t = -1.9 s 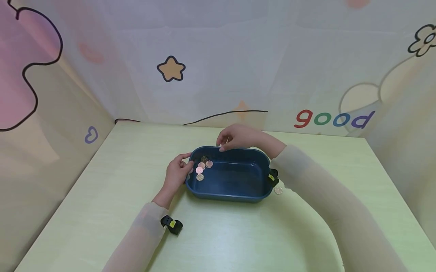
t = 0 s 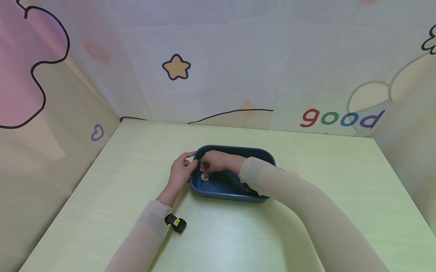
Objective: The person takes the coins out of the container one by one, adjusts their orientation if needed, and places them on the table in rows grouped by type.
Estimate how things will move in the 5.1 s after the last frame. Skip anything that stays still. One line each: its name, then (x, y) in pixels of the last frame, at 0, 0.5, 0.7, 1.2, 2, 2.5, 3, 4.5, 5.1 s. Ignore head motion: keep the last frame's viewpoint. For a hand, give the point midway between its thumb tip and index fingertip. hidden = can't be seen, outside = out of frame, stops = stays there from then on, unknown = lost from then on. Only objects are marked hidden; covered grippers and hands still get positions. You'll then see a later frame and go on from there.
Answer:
silver coin: (204, 177) (206, 168) (210, 161) (229, 157) (277, 170) (292, 183) (298, 190) stops
right hand: (208, 173) (210, 163) (214, 158) (232, 154) (276, 167) (290, 177) (298, 185) (297, 183) (298, 162)

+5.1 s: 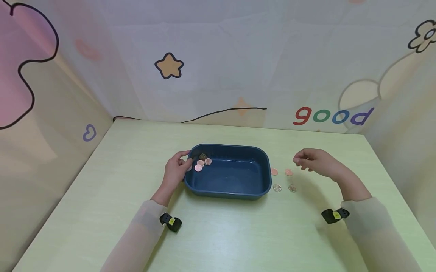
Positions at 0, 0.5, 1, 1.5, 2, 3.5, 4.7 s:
copper coin: (198, 168) (198, 168) (198, 168) (198, 168) (198, 168) (200, 168) (222, 146)
right hand: (291, 160) (277, 144) (247, 142) (223, 143) (209, 154) (203, 166) (224, 144)

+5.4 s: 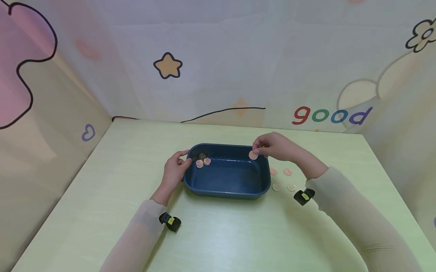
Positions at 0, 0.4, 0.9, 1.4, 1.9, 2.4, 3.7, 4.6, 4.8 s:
copper coin: (253, 155) (274, 164) (295, 178) (304, 186) (306, 187) (309, 184) (303, 172) stops
right hand: (254, 152) (274, 161) (293, 174) (302, 181) (305, 183) (307, 179) (302, 169) (304, 159) (304, 146)

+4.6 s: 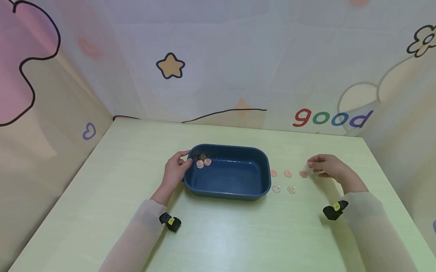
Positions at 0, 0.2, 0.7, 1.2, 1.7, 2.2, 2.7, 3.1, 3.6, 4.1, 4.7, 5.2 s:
copper coin: (208, 162) (208, 162) (208, 162) (208, 162) (208, 162) (208, 162) (208, 162) (207, 162) (207, 163) (209, 168) (215, 158) (231, 153)
right hand: (304, 161) (304, 148) (288, 127) (259, 128) (234, 140) (218, 152) (211, 158) (210, 160) (210, 161) (212, 163) (219, 155) (234, 151)

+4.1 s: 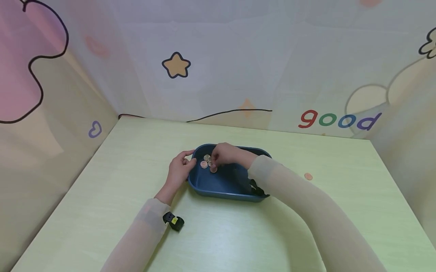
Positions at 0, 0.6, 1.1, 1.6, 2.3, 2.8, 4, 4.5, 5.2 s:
copper coin: (213, 168) (220, 158) (236, 153) (267, 160) (308, 171) (323, 177) (328, 178) stops
right hand: (217, 163) (224, 156) (239, 151) (266, 158) (305, 167) (319, 171) (326, 174) unknown

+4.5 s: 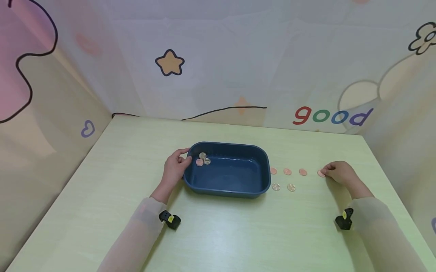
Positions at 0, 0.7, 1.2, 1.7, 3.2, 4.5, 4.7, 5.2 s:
silver coin: (207, 161) (207, 161) (207, 161) (207, 161) (207, 161) (210, 166) (210, 160) (216, 150)

